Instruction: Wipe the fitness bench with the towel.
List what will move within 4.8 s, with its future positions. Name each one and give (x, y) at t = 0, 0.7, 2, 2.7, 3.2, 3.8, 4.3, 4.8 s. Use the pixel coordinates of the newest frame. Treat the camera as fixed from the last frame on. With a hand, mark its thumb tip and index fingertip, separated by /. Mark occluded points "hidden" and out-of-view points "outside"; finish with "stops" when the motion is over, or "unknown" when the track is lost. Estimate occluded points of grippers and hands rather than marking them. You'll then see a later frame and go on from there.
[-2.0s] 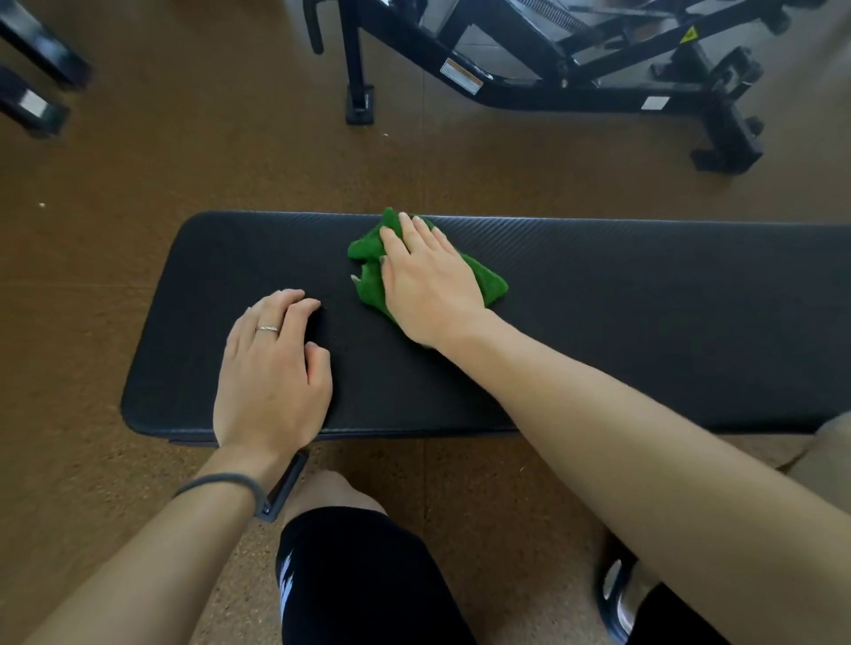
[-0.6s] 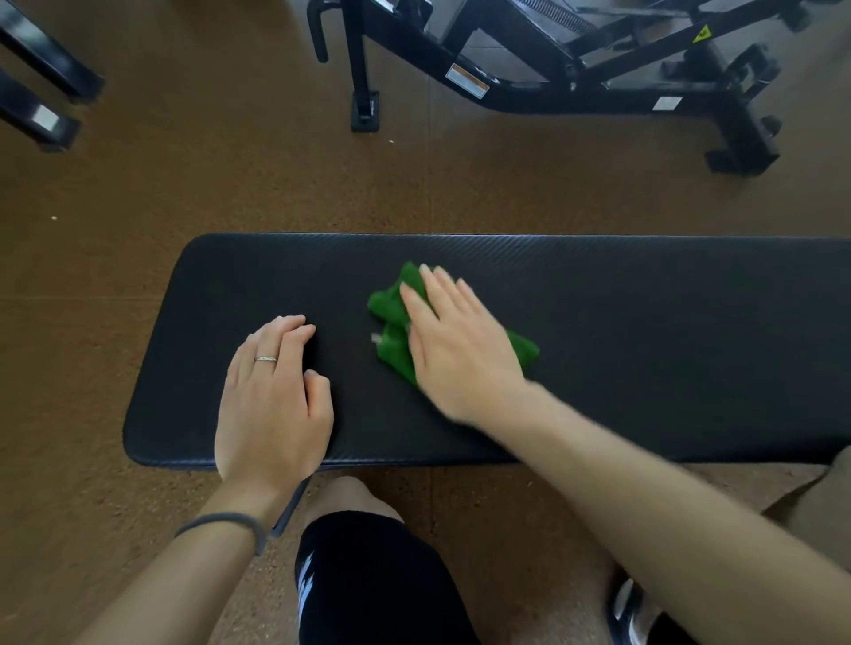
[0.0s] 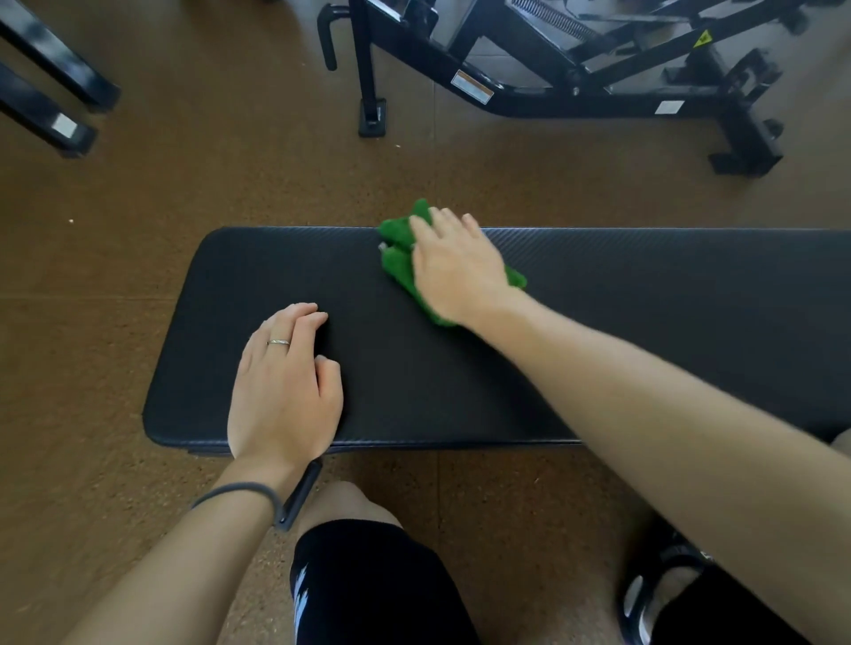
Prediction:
green towel: (436, 263) (453, 298) (369, 255) (296, 300) (249, 346) (232, 407) (224, 418) (200, 397)
left hand: (314, 354)/(316, 320) (316, 358)/(318, 323) (318, 354)/(322, 317) (181, 343)/(178, 329) (173, 344)/(178, 324) (180, 344)/(185, 322) (173, 348)/(185, 326) (151, 386)/(196, 362)
right hand: (423, 247)/(423, 221) (430, 299)/(438, 262) (351, 255)/(344, 215) (260, 313)/(279, 273) (210, 333)/(245, 290) (207, 401)/(245, 361) (188, 407)/(227, 367) (166, 393)/(188, 347)

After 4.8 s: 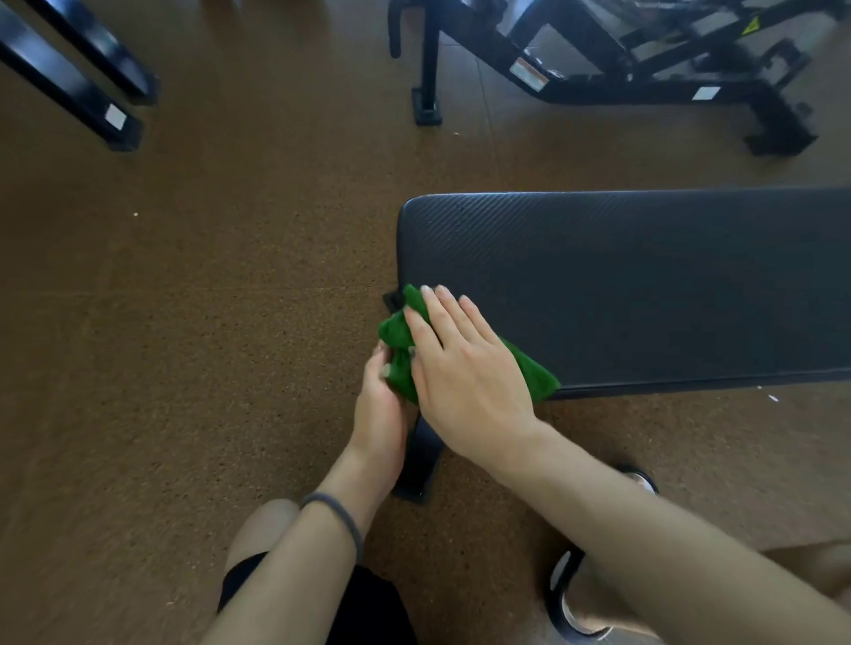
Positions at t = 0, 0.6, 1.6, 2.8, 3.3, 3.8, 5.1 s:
green towel: (449, 352) (444, 222) (573, 254) (570, 251) (455, 227) (445, 363) (534, 216)
left hand: (393, 345)/(420, 323) (405, 338)/(397, 318) (407, 349)/(408, 321) (408, 350)/(411, 324) (407, 344)/(416, 322) (346, 341)/(409, 339) (448, 245)/(397, 239)
right hand: (424, 348)/(423, 307) (439, 189)/(439, 190) (578, 228)/(582, 207) (571, 221)/(572, 201) (437, 202)/(439, 206) (412, 415)/(391, 389) (528, 166)/(530, 184)

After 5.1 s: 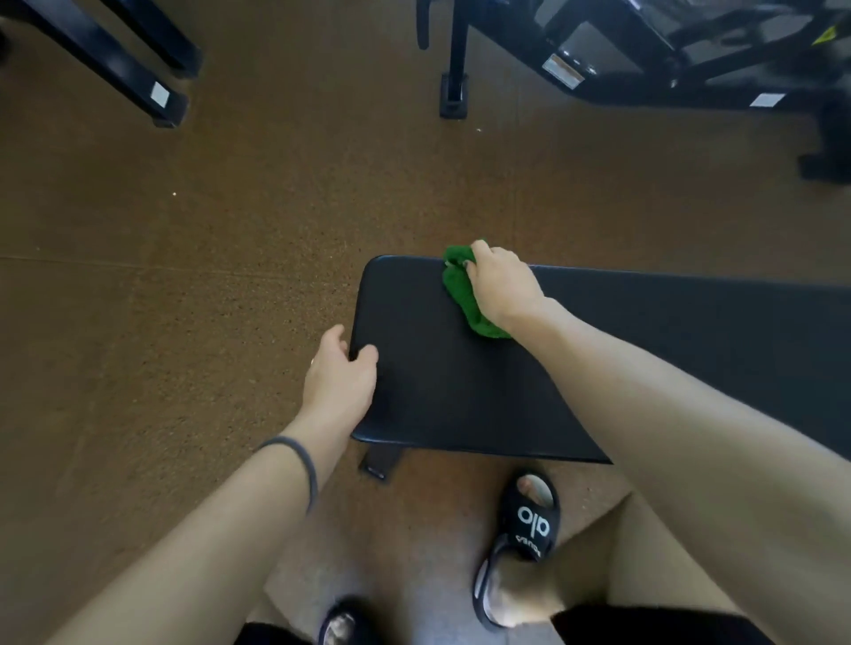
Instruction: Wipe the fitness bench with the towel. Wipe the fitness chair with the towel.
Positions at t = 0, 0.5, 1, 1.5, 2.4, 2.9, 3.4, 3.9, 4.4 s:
green towel: (476, 291) outside hidden outside outside outside outside stops
left hand: (374, 334)/(343, 313) outside unknown
right hand: (474, 249)/(480, 259) outside unknown

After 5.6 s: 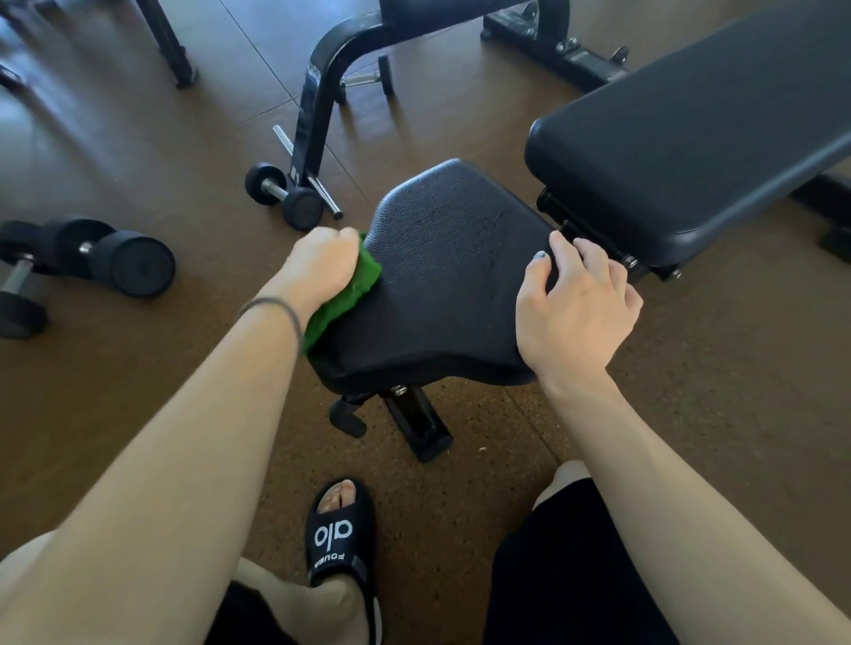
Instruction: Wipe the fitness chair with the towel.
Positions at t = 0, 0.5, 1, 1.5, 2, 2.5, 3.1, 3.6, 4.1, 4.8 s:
green towel: (343, 293) (353, 305) (418, 331) (494, 309) (514, 316) (513, 320) (494, 252) (475, 230) (373, 295) (460, 209)
left hand: (341, 233)/(347, 256) (342, 273)/(343, 254) (475, 332)/(471, 291) (562, 315)/(566, 274) (586, 331)/(588, 279) (567, 345)/(574, 293) (539, 216)/(534, 186) (510, 192)/(506, 169) (366, 242)/(349, 260) (510, 197)/(507, 195)
right hand: (548, 254)/(559, 233) (552, 255)/(561, 235) (567, 253)/(557, 234) (627, 244)/(581, 239) (645, 261)/(585, 257) (636, 253)/(584, 255) (618, 236)/(572, 254) (616, 242)/(572, 259) (613, 249)/(569, 263) (619, 241)/(572, 264)

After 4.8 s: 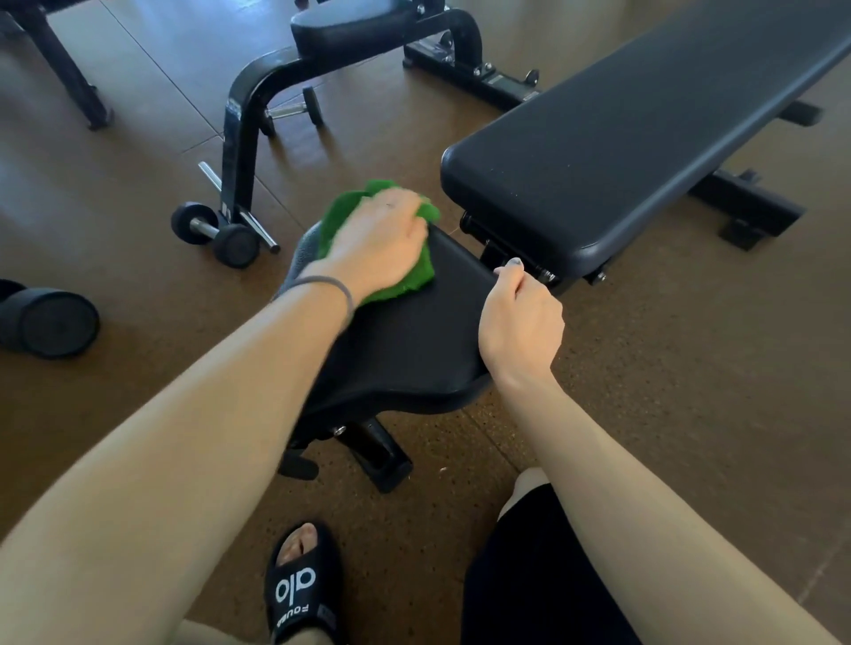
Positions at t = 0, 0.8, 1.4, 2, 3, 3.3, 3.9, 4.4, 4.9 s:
green towel: (380, 242) (395, 325) (390, 284) (474, 328) (284, 324) (294, 378) (380, 327) (304, 307) (281, 345)
left hand: (425, 227)/(425, 224) (292, 328)/(277, 301) (283, 326)/(266, 295) (290, 326)/(280, 293) (156, 328)/(180, 297) (206, 289)/(246, 285) (227, 293)/(247, 273) (213, 293)/(226, 266) (323, 348)/(326, 300)
right hand: (526, 262)/(488, 288) (375, 322)/(385, 277) (377, 280)/(380, 248) (464, 334)/(493, 299) (238, 351)/(266, 301) (275, 426)/(270, 375) (367, 325)/(377, 298) (265, 320)/(275, 295) (464, 262)/(471, 250)

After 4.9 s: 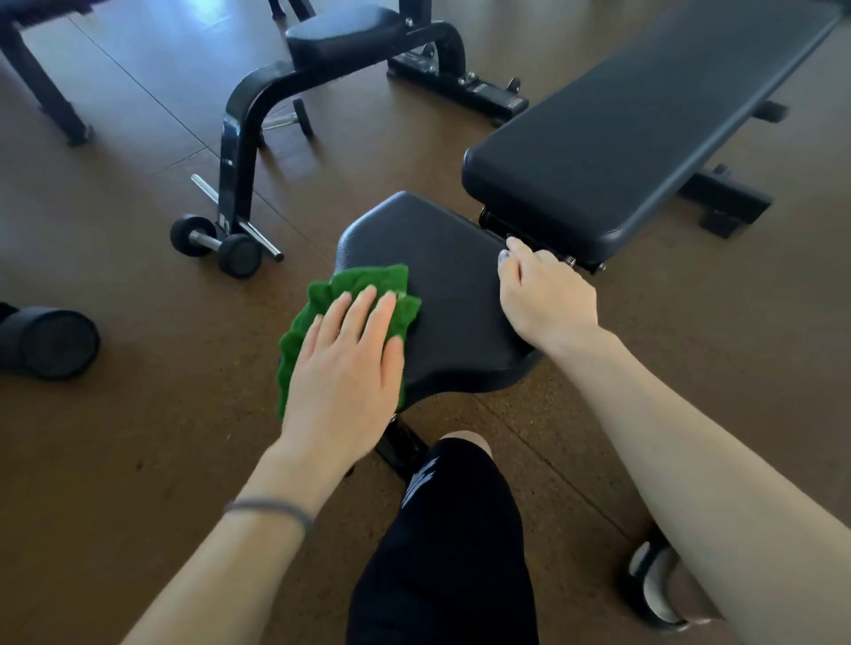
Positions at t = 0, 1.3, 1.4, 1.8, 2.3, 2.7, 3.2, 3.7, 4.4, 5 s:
green towel: (346, 332) (511, 224) (535, 189) (585, 186) (545, 148) (522, 139) (499, 147) (493, 151) (564, 144) (618, 178)
left hand: (390, 332)/(382, 289) (517, 187)/(508, 200) (533, 164)/(528, 179) (622, 183)/(593, 163) (580, 149)/(564, 130) (553, 127)/(540, 112) (518, 120)/(507, 113) (509, 139)/(493, 133) (608, 143)/(592, 128) (657, 204)/(644, 177)
right hand: (509, 247)/(507, 239) (629, 172)/(618, 154) (634, 170)/(618, 153) (645, 153)/(622, 142) (618, 138)/(608, 139) (621, 131)/(609, 133) (632, 124)/(611, 132) (635, 126)/(612, 135) (683, 94)/(659, 114) (683, 100)/(656, 115)

